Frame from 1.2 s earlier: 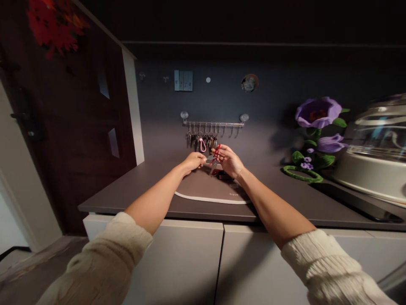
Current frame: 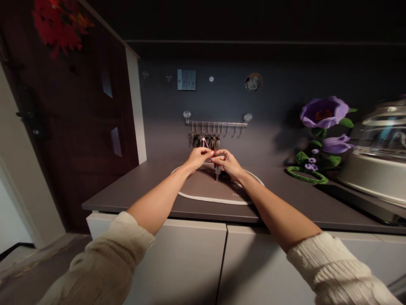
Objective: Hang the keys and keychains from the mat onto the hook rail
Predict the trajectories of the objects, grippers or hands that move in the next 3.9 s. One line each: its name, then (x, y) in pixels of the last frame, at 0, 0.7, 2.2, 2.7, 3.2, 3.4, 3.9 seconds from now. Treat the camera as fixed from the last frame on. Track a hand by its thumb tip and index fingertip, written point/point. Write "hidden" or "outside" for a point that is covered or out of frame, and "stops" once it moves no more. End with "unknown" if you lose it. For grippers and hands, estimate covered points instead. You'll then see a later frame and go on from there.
keys with red carabiner: (215, 163) (213, 165) (223, 139) stops
left hand: (215, 152)/(214, 154) (215, 149)/(214, 150) (211, 161)/(210, 166) (212, 163)/(210, 167) (212, 164)/(211, 168) (212, 164)/(212, 168) (220, 167)/(222, 168)
right hand: (212, 159)/(216, 154) (212, 157)/(211, 159) (222, 135)/(223, 135) (221, 139)/(222, 142) (222, 143)/(222, 144) (226, 144)/(226, 142) (232, 153)/(231, 151)

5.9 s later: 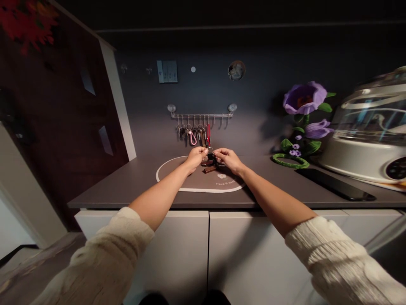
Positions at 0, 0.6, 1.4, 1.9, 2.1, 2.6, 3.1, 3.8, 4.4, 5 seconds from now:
black keys with brown leather strap: (210, 160) (209, 160) (212, 156) (225, 145) (225, 140) (213, 135) stops
left hand: (209, 151)/(208, 153) (208, 148)/(208, 150) (211, 157)/(213, 154) (208, 153)/(210, 156) (208, 153)/(210, 156) (202, 151)/(203, 154) (201, 151)/(203, 154) (201, 152)/(203, 154) (205, 159)/(206, 161) (206, 161)/(207, 162)
right hand: (213, 152)/(213, 154) (212, 155)/(213, 155) (221, 145)/(221, 146) (229, 133)/(229, 135) (225, 126)/(228, 129) (215, 123)/(218, 123) (215, 127)/(218, 127) (217, 133)/(221, 131) (220, 157)/(221, 158) (219, 164)/(218, 165)

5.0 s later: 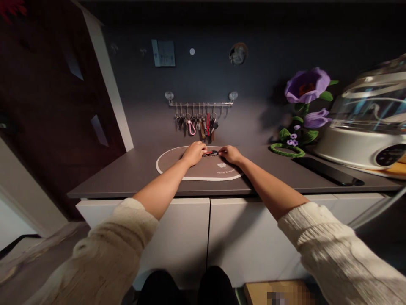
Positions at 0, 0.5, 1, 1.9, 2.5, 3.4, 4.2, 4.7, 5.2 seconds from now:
black-headed keys on ring: (216, 152) (216, 151) (215, 146) (213, 139) (210, 141) (209, 146) (218, 136) (227, 121) (225, 121)
left hand: (205, 151)/(206, 152) (205, 150)/(206, 152) (208, 149)/(208, 149) (208, 142)/(209, 143) (200, 136)/(204, 139) (206, 138)/(208, 140) (206, 141)/(207, 144) stops
right hand: (218, 154)/(217, 155) (220, 150)/(220, 152) (220, 143)/(220, 145) (220, 138)/(219, 140) (219, 140)/(217, 143) (212, 141)/(212, 144) (222, 130)/(222, 133) (227, 114)/(228, 115) (227, 113)/(226, 114)

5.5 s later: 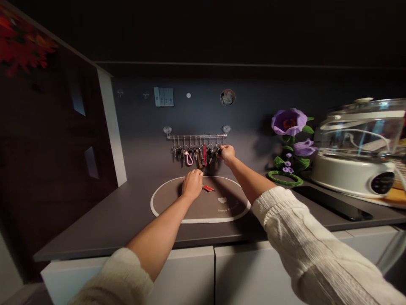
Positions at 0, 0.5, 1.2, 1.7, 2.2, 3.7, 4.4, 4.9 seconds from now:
key with red-orange tag: (208, 188) (208, 188) (208, 188) (206, 188) (206, 187) (204, 182) (210, 177) (222, 165)
left hand: (201, 173)/(202, 176) (200, 172)/(202, 176) (199, 176)/(201, 177) (204, 184)/(201, 186) (201, 182)/(201, 183) (204, 172)/(203, 174) (200, 171)/(203, 175) (204, 179)/(205, 185)
right hand: (221, 146)/(219, 147) (220, 148)/(219, 150) (213, 170)/(213, 170) (211, 182)/(210, 184) (209, 182)/(209, 183) (205, 175)/(207, 177) (210, 170)/(212, 172) (222, 155)/(224, 159)

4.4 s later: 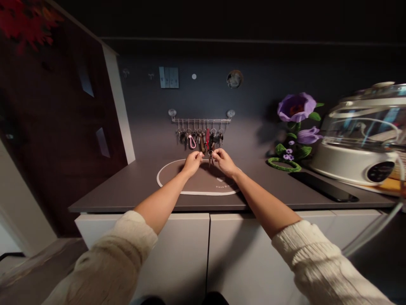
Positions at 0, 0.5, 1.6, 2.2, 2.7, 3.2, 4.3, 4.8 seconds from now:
key with red-orange tag: (211, 158) (223, 148) (229, 134) (227, 136) (227, 136) (227, 136) hidden hidden
left hand: (202, 153)/(205, 157) (206, 161)/(206, 166) (207, 162)/(207, 167) (206, 163)/(206, 166) (201, 166)/(192, 142) (190, 180)/(174, 150) (195, 135)/(185, 132) (191, 128)/(189, 131)
right hand: (212, 153)/(214, 154) (224, 139)/(226, 144) (228, 129)/(229, 130) (230, 142)/(232, 143) (221, 152)/(226, 142) (215, 174)/(227, 148) unknown

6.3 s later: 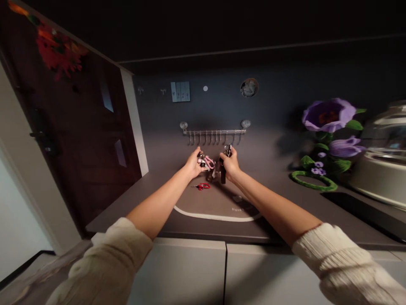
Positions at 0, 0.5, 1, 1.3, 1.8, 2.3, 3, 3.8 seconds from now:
black keys with brown leather strap: (223, 169) (223, 181) (222, 188) stops
keys with pink carabiner: (208, 163) (212, 181) (209, 184) (209, 184) (209, 184) (209, 184) hidden hidden
dark key bunch: (201, 160) (197, 189) (193, 188) stops
left hand: (200, 148)/(203, 153) (203, 180)/(203, 172) (207, 166)/(205, 164) (187, 153)/(184, 178) (181, 169)/(182, 191) (193, 162)/(191, 171) (186, 181)/(185, 182) (184, 181)/(185, 184)
right hand: (221, 153)/(229, 145) (218, 183)/(217, 170) (210, 175)/(211, 174) (224, 153)/(229, 179) (234, 169)/(236, 192) (205, 162)/(205, 170) (201, 175)/(197, 172) (198, 175)/(195, 174)

